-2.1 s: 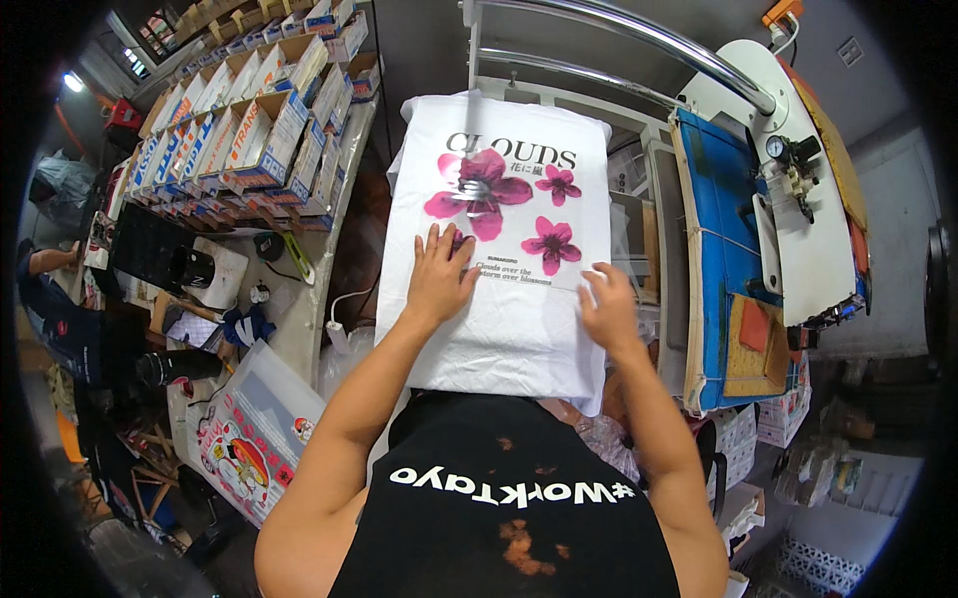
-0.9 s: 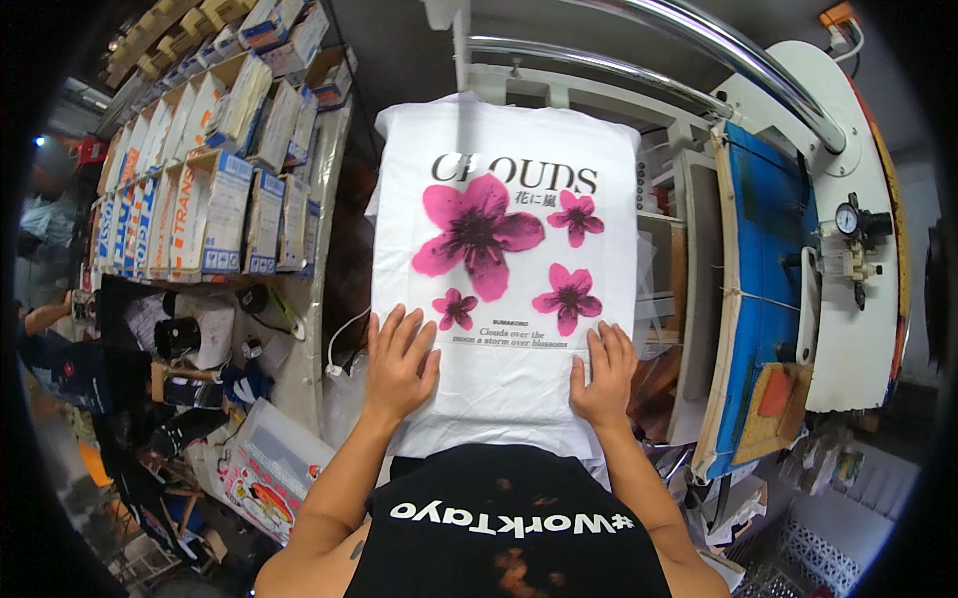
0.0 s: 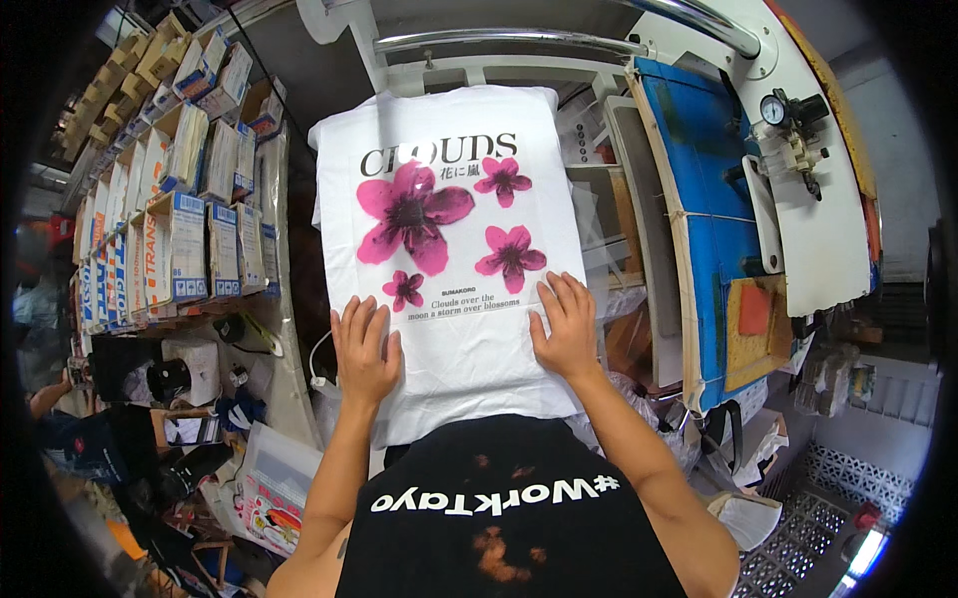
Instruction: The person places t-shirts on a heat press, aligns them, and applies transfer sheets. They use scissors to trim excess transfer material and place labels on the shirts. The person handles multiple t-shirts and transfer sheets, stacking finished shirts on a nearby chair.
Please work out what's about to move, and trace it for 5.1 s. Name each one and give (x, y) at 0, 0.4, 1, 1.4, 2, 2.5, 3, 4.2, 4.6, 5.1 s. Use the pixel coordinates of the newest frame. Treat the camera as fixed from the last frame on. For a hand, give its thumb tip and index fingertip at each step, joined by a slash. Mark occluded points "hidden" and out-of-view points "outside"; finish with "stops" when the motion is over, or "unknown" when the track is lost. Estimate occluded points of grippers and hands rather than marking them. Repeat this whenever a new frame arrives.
left hand: (391, 336)/(384, 310) (394, 334)/(385, 307) (323, 254)/(348, 255) (295, 264)/(289, 240) (294, 283)/(288, 240) (335, 298)/(337, 281) (378, 315)/(373, 301) (378, 318)/(373, 304) (378, 307)/(372, 295) (376, 302)/(371, 289)
right hand: (535, 314)/(542, 286) (537, 312)/(543, 283) (584, 244)/(575, 256) (615, 252)/(620, 232) (622, 254)/(625, 228) (585, 274)/(589, 256) (546, 296)/(548, 280) (571, 296)/(574, 280) (655, 306)/(656, 298) (799, 281)/(799, 289)

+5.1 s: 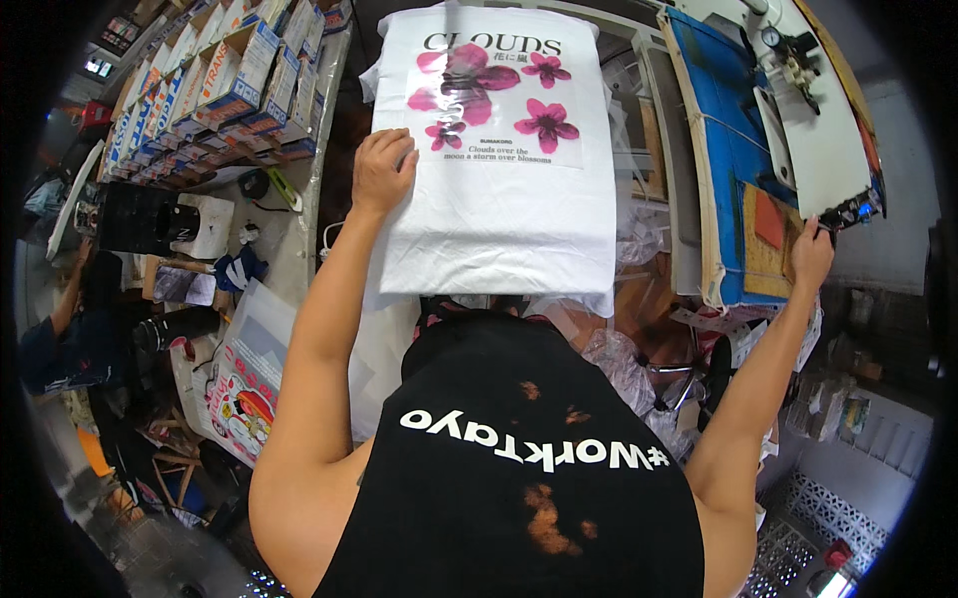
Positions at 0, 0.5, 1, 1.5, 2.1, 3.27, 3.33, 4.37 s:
blue and white sliding heat press head: (760, 142) (708, 126) (566, 107) (484, 97) stops
large translucent transfer backing film: hidden hidden hidden hidden outside outside outside (314, 542)
left hand: (413, 153)/(411, 140) (414, 152)/(412, 140) (349, 156)/(349, 148) (340, 358)/(335, 351) (467, 514)/(463, 512) (540, 567)/(538, 576) (540, 567)/(538, 577) (540, 584)/(542, 590)
right hand: (811, 215)/(812, 231) (755, 194)/(763, 206) (563, 171)/(673, 87) (556, 153)/(655, 74) (375, 529)/(372, 530) (529, 577)/(534, 580) (528, 578)/(533, 581) (294, 515)/(292, 512)

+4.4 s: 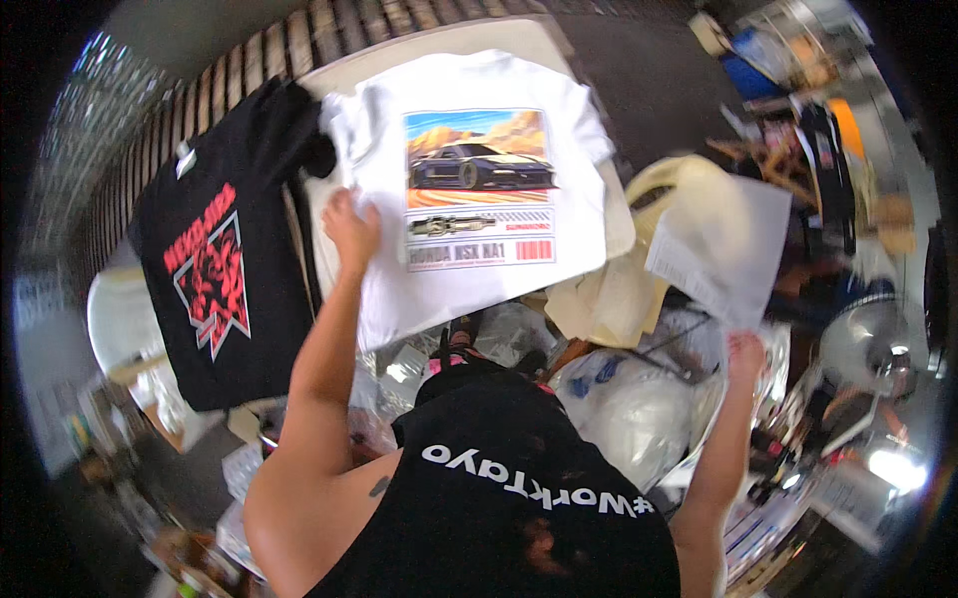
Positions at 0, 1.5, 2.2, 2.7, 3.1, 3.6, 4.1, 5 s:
white t-shirt with Honda car print: (472, 194) (544, 555) outside outside outside stops
large translucent transfer backing film: (721, 247) (651, 540) hidden hidden hidden hidden hidden hidden
left hand: (368, 208)/(353, 189) (568, 551)/(596, 558) outside outside outside outside outside outside
right hand: (743, 334)/(744, 335) (542, 595)/(539, 576) outside outside outside outside outside outside

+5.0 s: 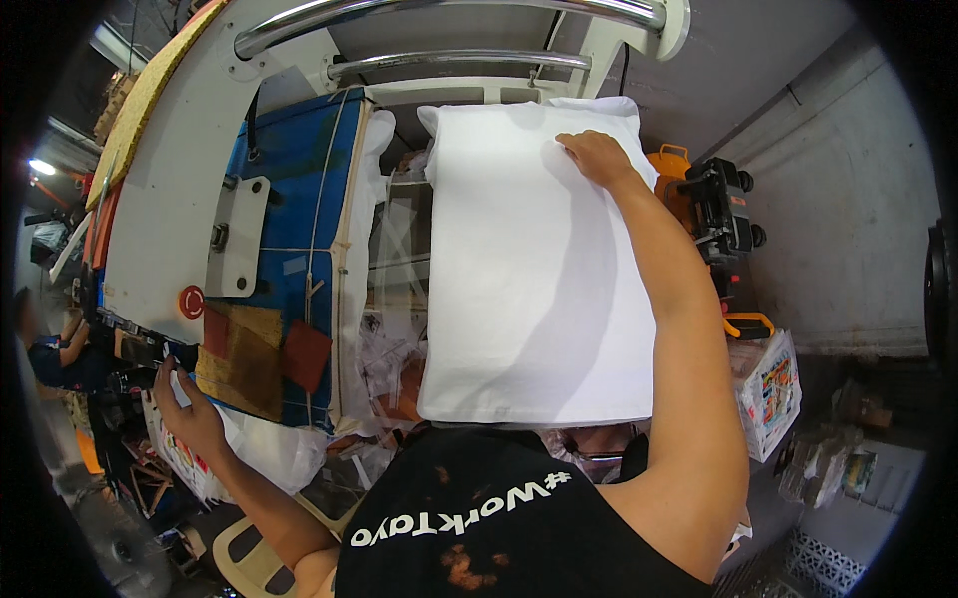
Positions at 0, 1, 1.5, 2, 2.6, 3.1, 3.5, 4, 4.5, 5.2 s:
white t-shirt with pink flower CLOUDS print: (364, 202) (364, 202) (364, 202) (364, 202) (364, 202) (364, 202) (364, 202) (364, 202) (364, 202) (284, 281)
blue and white sliding heat press head: (239, 239) (239, 239) (239, 239) (239, 239) (239, 239) (231, 240) (278, 237) (316, 357) (473, 252) (516, 227)
small clear logo backing film: hidden hidden (596, 150) (602, 151) (628, 128) (652, 192) (675, 280) (268, 533) hidden hidden
left hand: (177, 372)/(168, 359) (183, 362)/(169, 353) (183, 353)/(170, 346) (183, 352)/(172, 345) (182, 357)/(173, 350) (183, 352)/(175, 340) (232, 364)/(207, 347) (324, 487)/(315, 482) (285, 429)/(284, 420) (219, 363)/(231, 353)
right hand: (572, 148)/(561, 140) (572, 146)/(556, 138) (568, 142)/(565, 129) (567, 140)/(566, 128) (606, 116)/(607, 105) (592, 161)/(561, 147) (615, 246)/(616, 219) (340, 495)/(329, 487) (509, 336)/(563, 338) (565, 285)/(721, 287)

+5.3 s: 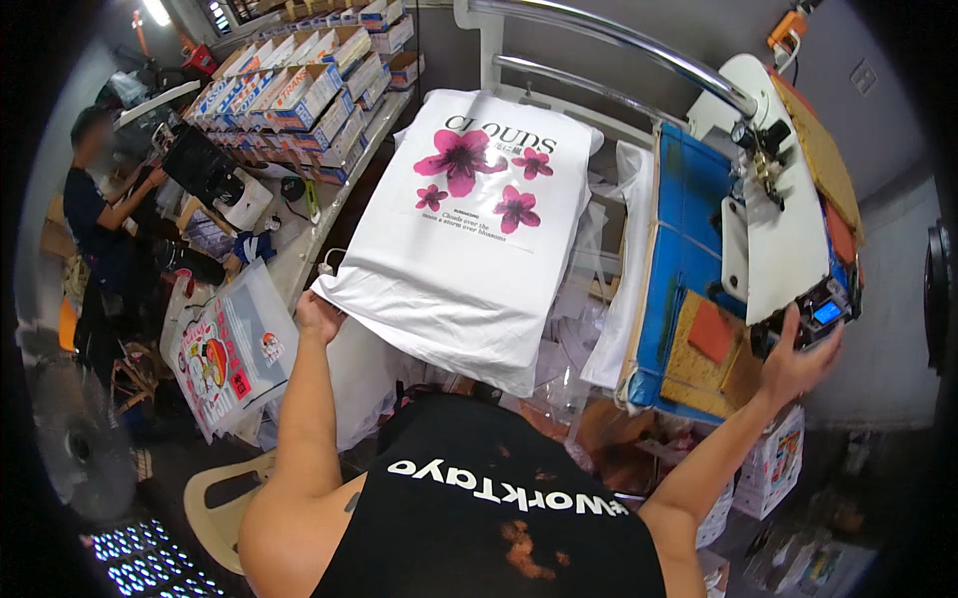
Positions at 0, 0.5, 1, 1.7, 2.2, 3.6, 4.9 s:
white t-shirt with pink flower CLOUDS print: (467, 232) (465, 235) (229, 492) outside outside outside hidden
pink flower CLOUDS transfer sheet: (482, 176) (482, 181) (363, 496) outside outside outside hidden
ramen cat transfer sheets: (229, 351) (229, 351) (229, 351) (229, 351) (229, 351) (201, 325) (239, 340)
plain black t-shirt: hidden hidden hidden hidden hidden (220, 364) (423, 421)
left hand: (313, 286)/(333, 275) (295, 268)/(310, 267) outside/(217, 594) outside (366, 586)/(360, 586) (169, 384)/(165, 378) (413, 412)/(415, 400)
right hand: (783, 308)/(837, 322) (570, 335)/(563, 336) (70, 243)/(95, 195) (316, 575)/(316, 563) (306, 400)/(312, 396) (226, 317)/(231, 314) (520, 455)/(535, 435)

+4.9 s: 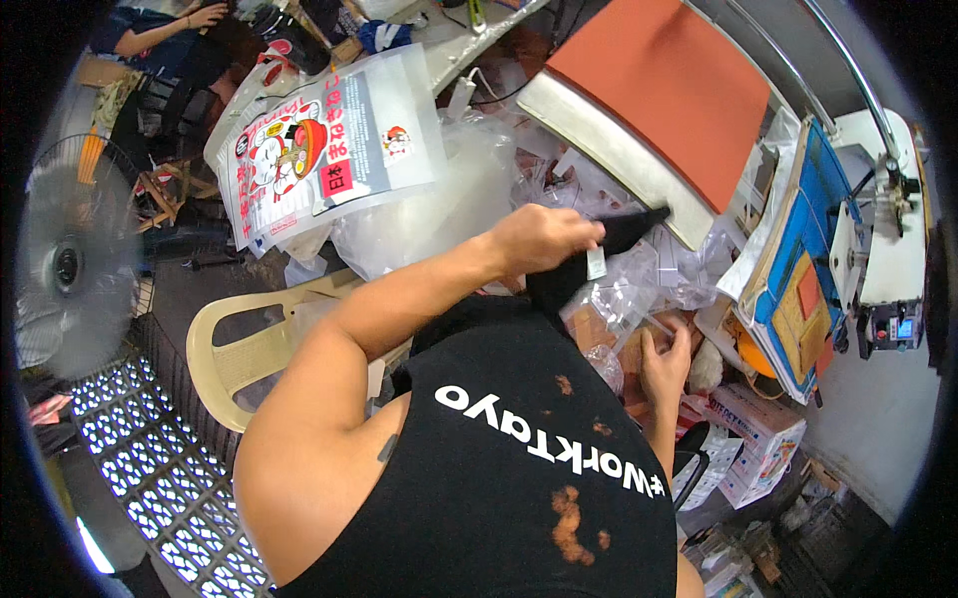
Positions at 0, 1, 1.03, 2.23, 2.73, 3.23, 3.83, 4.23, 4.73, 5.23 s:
plain black t-shirt: (584, 262) (591, 195) (591, 194) (652, 107) (643, 126) (617, 148) (672, 91) (650, 114) (657, 103) (654, 104)
small red silicone pad: (808, 289) (808, 289) (808, 289) (808, 289) (808, 289) (808, 289) (675, 155) (657, 35) hidden hidden
left hand: (583, 247)/(589, 234) (507, 113)/(507, 103) (495, 117)/(497, 104) (559, 8)/(554, 12) (503, 53)/(502, 63) (489, 71)/(479, 73) (643, 81)/(652, 72) (658, 12)/(665, 10) (672, 62)/(674, 57) (662, 65)/(657, 60)
right hand: (643, 336)/(662, 320) (681, 319)/(692, 313) (698, 323)/(705, 315) (753, 213)/(741, 211) (739, 267)/(725, 266) (792, 282)/(793, 287) (696, 162)/(701, 163) (684, 90)/(693, 84) (692, 85)/(699, 79) (695, 90)/(698, 88)

